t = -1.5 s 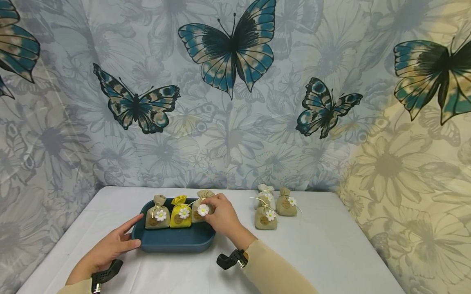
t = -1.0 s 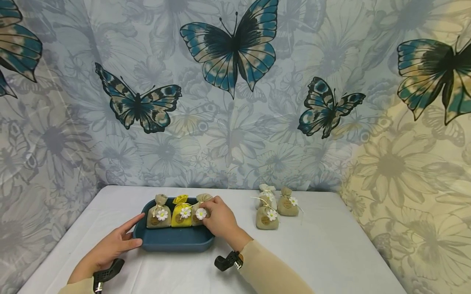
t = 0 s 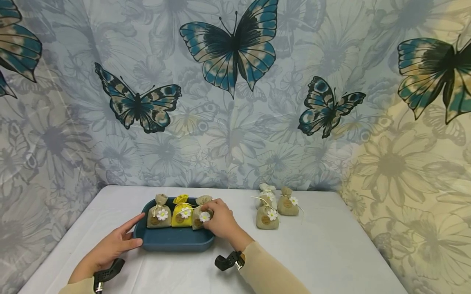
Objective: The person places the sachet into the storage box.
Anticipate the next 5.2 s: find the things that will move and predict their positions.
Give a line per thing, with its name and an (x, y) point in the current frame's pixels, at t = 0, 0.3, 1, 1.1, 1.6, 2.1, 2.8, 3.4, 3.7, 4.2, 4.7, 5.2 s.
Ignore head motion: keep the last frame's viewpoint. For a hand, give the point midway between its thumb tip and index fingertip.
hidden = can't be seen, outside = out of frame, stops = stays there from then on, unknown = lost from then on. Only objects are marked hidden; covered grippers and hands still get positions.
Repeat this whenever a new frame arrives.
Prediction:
right hand: (207, 218) (210, 215) (250, 197) (260, 196) (282, 204) (277, 211) (274, 219) (274, 221) (275, 221) (276, 220) (279, 218) (282, 213)

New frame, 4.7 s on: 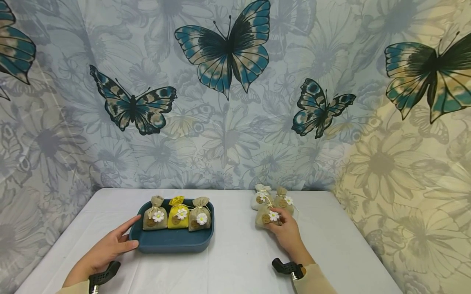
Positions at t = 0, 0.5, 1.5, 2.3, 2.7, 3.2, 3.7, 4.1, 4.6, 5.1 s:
burlap sachet with long straw ribbon: (267, 215) (270, 210) (257, 182) (200, 196) (179, 208) (166, 218) (159, 222) (155, 226) (151, 229) (150, 230)
right hand: (274, 218) (277, 212) (263, 185) (209, 200) (186, 211) (174, 219) (167, 226) (164, 229) (160, 232) (161, 234)

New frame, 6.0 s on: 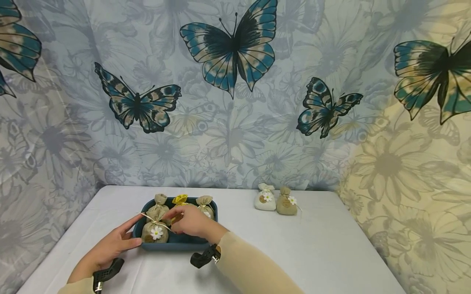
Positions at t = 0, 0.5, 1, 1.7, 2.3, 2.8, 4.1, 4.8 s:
tan burlap sachet with white flower: (286, 203) (286, 203) (286, 203) (286, 203) (286, 203) (286, 202) (287, 208) (295, 207)
right hand: (174, 224) (213, 203) (262, 200) (310, 210) (304, 205) (298, 203) (294, 209) (302, 207)

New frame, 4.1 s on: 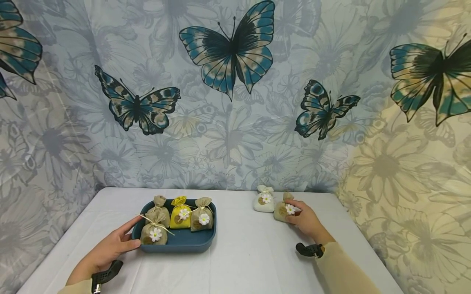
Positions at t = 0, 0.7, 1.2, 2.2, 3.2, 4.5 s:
tan burlap sachet with white flower: (286, 209) (293, 208) (300, 204) (263, 194) (204, 199) (181, 224)
right hand: (293, 210) (301, 208) (307, 204) (271, 195) (210, 202) (185, 229)

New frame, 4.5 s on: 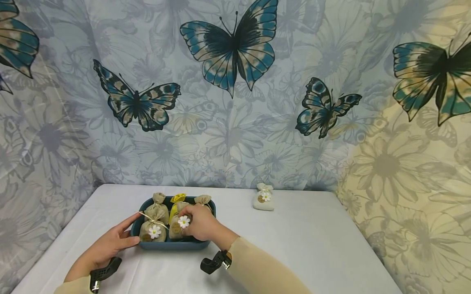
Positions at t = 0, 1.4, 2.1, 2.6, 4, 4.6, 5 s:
right hand: (184, 226) (187, 227) (229, 195) (278, 188) (274, 198) (274, 200) (274, 204)

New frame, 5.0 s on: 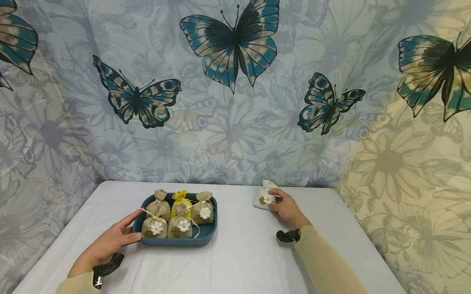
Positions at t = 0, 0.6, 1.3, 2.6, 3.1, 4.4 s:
white sachet with white flower: (266, 197) (266, 198) (269, 198) (253, 183) (223, 191) (201, 215)
right hand: (275, 201) (273, 202) (276, 201) (261, 187) (230, 195) (207, 219)

